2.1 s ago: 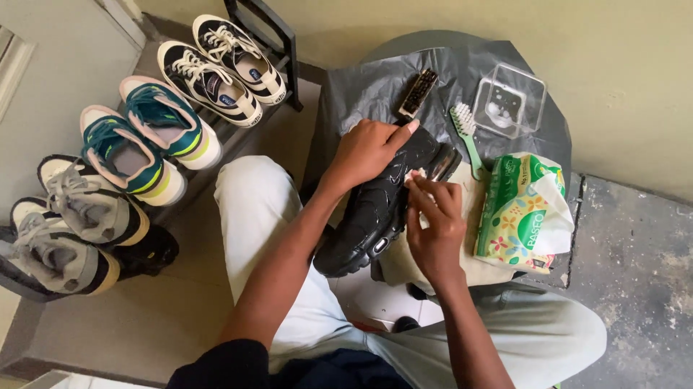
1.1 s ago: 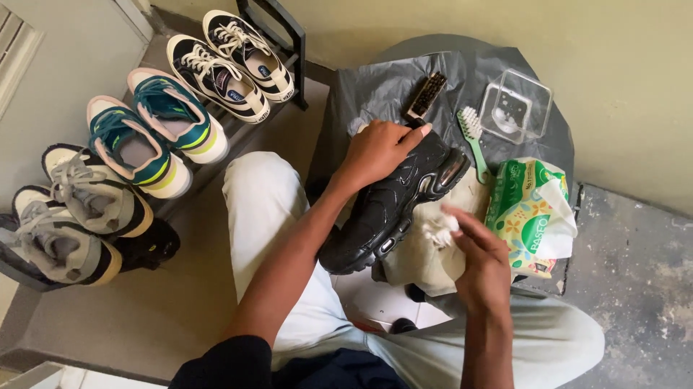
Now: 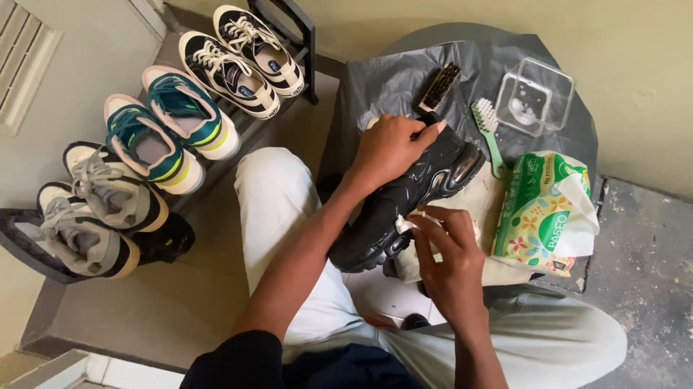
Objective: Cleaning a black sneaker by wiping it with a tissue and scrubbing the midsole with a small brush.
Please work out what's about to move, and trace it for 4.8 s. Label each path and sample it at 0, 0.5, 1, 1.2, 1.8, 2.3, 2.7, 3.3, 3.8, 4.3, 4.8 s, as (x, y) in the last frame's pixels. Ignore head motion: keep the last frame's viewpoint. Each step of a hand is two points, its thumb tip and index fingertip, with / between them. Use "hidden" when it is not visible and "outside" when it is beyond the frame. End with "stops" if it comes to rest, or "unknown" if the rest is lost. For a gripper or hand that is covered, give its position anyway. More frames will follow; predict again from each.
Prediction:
crumpled white tissue: (408, 221) (407, 227) (465, 166) (467, 140) (470, 153) (452, 162) (424, 170) (416, 192) (430, 167) (448, 197) (442, 200)
left hand: (443, 126)/(401, 145) (445, 128)/(403, 146) (441, 122)/(415, 158) (446, 122)/(413, 159) (440, 116)/(413, 159) (423, 99)/(436, 147) (417, 97)/(436, 151) (439, 126)/(412, 158) (444, 124)/(408, 160) stops
right hand: (417, 226)/(409, 218) (408, 238)/(407, 227) (468, 172)/(472, 164) (467, 139)/(466, 133) (473, 152)/(471, 146) (454, 162)/(450, 152) (436, 172)/(429, 166) (422, 199)/(413, 192) (440, 171)/(431, 165) (455, 207)/(443, 198) (431, 199)/(436, 191)

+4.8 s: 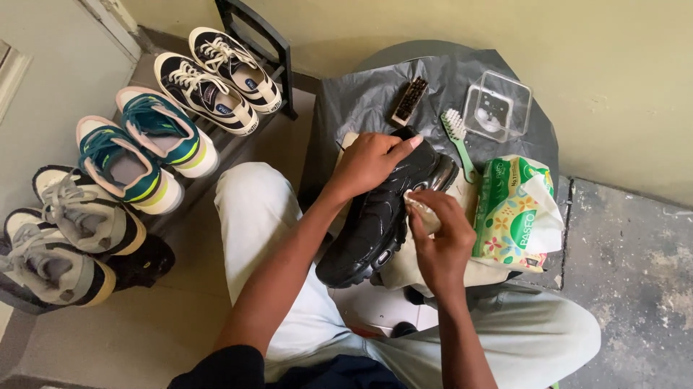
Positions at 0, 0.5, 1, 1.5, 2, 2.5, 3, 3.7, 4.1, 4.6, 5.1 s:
black sneaker: (381, 212) (382, 211) (381, 206) (382, 205) (382, 207) (380, 206) (386, 216) (451, 251) (472, 236) (515, 207) (502, 185)
crumpled white tissue: (418, 205) (404, 219) (385, 222) (345, 259) (345, 264) (340, 270) (350, 305) (512, 387) (542, 348) (542, 288) (617, 211)
left hand: (415, 138)/(383, 169) (415, 136)/(383, 169) (419, 139)/(381, 160) (417, 140)/(381, 162) (413, 137)/(380, 160) (410, 134)/(377, 158) (417, 140)/(382, 165) (482, 170)/(473, 177) (502, 156)/(483, 152) (542, 289)/(557, 220) (507, 254)/(514, 191)
right hand: (407, 206)/(411, 197) (399, 221)/(399, 210) (386, 226)/(380, 215) (372, 261)/(347, 258) (343, 292)/(341, 272) (343, 292)/(338, 276) (360, 330)/(353, 313) (426, 339)/(533, 325) (464, 305)/(556, 289) (496, 271)/(553, 238) (588, 227)/(603, 230)

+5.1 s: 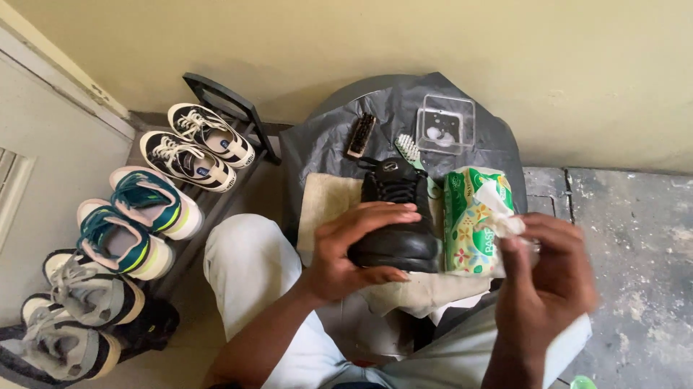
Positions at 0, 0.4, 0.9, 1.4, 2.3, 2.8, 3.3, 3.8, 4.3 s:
black sneaker: (394, 216) (373, 220) (365, 228) (362, 226) (364, 229) (371, 229) (382, 226) (390, 216) (393, 210)
crumpled white tissue: (505, 221) (424, 275) stops
green brush with white bristles: (414, 159) (414, 159) (407, 159) (446, 125) (449, 268) (454, 257) (449, 251) (452, 237) (454, 234)
left hand: (407, 279)/(407, 219) (392, 277)/(385, 221) (398, 301)/(393, 242) (391, 301)/(385, 240) (409, 307)/(398, 239) (409, 298)/(399, 236) (414, 285)/(410, 225) (414, 261)/(410, 211) (413, 246)/(410, 203)
right hand: (501, 237)/(514, 238) (430, 208)/(427, 198) (423, 181)/(424, 171) (471, 140)/(457, 133) (468, 282)/(473, 259) (464, 279)/(474, 273) (463, 267)/(473, 274) (460, 257)/(464, 257) (460, 251)/(460, 260)

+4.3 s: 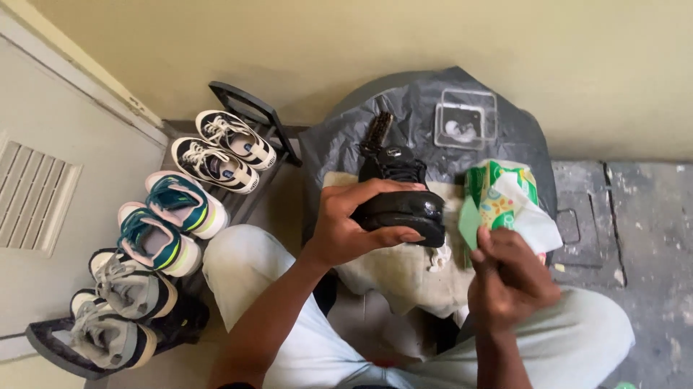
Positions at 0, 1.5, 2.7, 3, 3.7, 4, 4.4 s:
black sneaker: (397, 201) (386, 200) (379, 196) (373, 194) stops
green brush with white bristles: (467, 225) (449, 216) (424, 193) (433, 212) (413, 184) (431, 199) (432, 209)
left hand: (418, 236)/(414, 193) (398, 230)/(396, 189) (389, 222)/(383, 184) (380, 212)/(375, 180) (382, 211)/(376, 179) (380, 206)/(372, 180) (380, 213)/(380, 165)
right hand: (471, 242)/(471, 250) (450, 235)/(455, 239) (436, 209)/(438, 222) (432, 232)/(432, 240) (428, 201)/(429, 213) (433, 217)/(435, 223) (436, 229)/(438, 233)

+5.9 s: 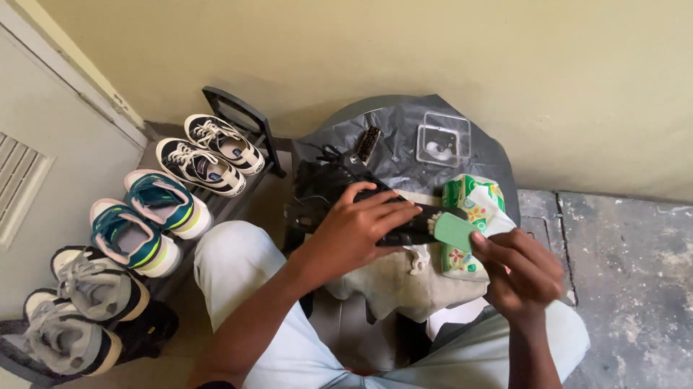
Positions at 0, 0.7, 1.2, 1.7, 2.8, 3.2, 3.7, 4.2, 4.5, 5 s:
black sneaker: (363, 203) (339, 202) (340, 200) (342, 200) (344, 201) (348, 198) (369, 223) (364, 216) (360, 212) (360, 209)
crumpled white tissue: (418, 259) (418, 259) (418, 259) (418, 259) (418, 259) (418, 259) (442, 247) (471, 231) (443, 247) (404, 234)
green brush with white bristles: (454, 231) (430, 231) (428, 228) (420, 232) (396, 226) (435, 200) (398, 181) stops
left hand: (405, 251)/(418, 212) (367, 257)/(386, 222) (369, 257)/(388, 220) (371, 256)/(388, 220) (372, 258)/(388, 220) (368, 246)/(383, 209) (377, 271)/(382, 228) (393, 249)/(405, 218) (367, 231)/(409, 216) (380, 229)/(407, 224)
right hand: (478, 242)/(476, 244) (440, 249)/(439, 258) (444, 243)/(438, 247) (431, 245)/(427, 251) (410, 234)/(408, 244) (440, 221)/(442, 213) (427, 256)/(425, 232) (475, 251)/(483, 245) (442, 266)/(461, 248) (404, 254)/(399, 229)

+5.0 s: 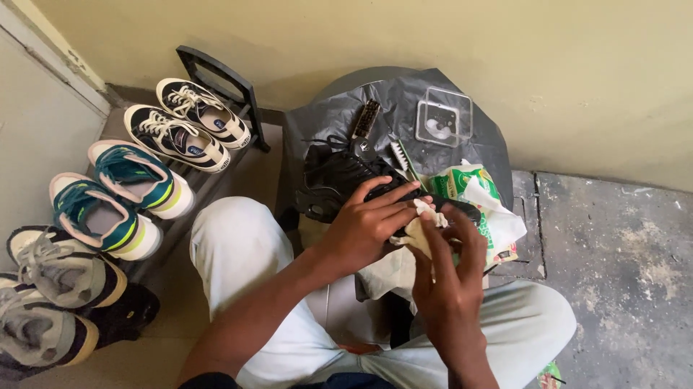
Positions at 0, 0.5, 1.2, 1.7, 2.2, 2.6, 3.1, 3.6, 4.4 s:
black sneaker: (374, 192) (370, 195) (379, 201) (379, 198) (376, 205) (402, 221) (453, 269) (425, 233) (391, 199)
crumpled white tissue: (424, 220) (428, 224) (474, 228) (433, 222) (459, 235) (492, 259) (501, 264) (487, 229) (443, 203)
left hand: (394, 214)/(425, 210) (389, 216)/(425, 220) (401, 249)/(430, 220) (394, 221)/(424, 223) (402, 254)/(434, 229) (434, 276)/(451, 250) (430, 319)/(443, 271) (407, 276)/(418, 215) (383, 219)/(375, 182)
right hand: (425, 242)/(423, 216) (435, 240)/(422, 227) (479, 239)/(477, 229) (437, 241)/(420, 230) (472, 249)/(460, 244) (512, 268)/(501, 269) (503, 275)/(498, 261) (515, 247)/(505, 229) (450, 226)/(449, 215)

